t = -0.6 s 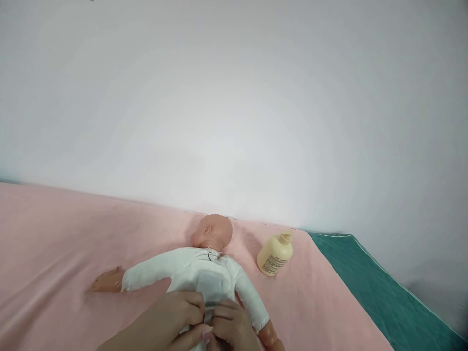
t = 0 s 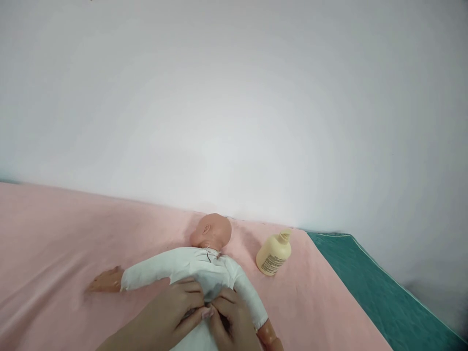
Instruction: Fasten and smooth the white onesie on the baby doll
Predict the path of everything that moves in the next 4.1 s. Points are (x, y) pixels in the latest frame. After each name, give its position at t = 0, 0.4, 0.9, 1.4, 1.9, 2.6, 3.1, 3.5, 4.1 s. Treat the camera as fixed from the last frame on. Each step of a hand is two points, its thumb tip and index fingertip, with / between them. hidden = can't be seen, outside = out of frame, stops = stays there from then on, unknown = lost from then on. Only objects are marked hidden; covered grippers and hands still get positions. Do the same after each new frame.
left hand: (207, 307)/(200, 325) (208, 299)/(203, 318) (203, 290)/(211, 274) (203, 292)/(211, 268) (203, 291)/(212, 266) (202, 292)/(213, 267) (203, 292)/(214, 267) stops
right hand: (207, 306)/(210, 328) (211, 299)/(207, 314) (213, 295)/(210, 275) (212, 295)/(212, 272) stops

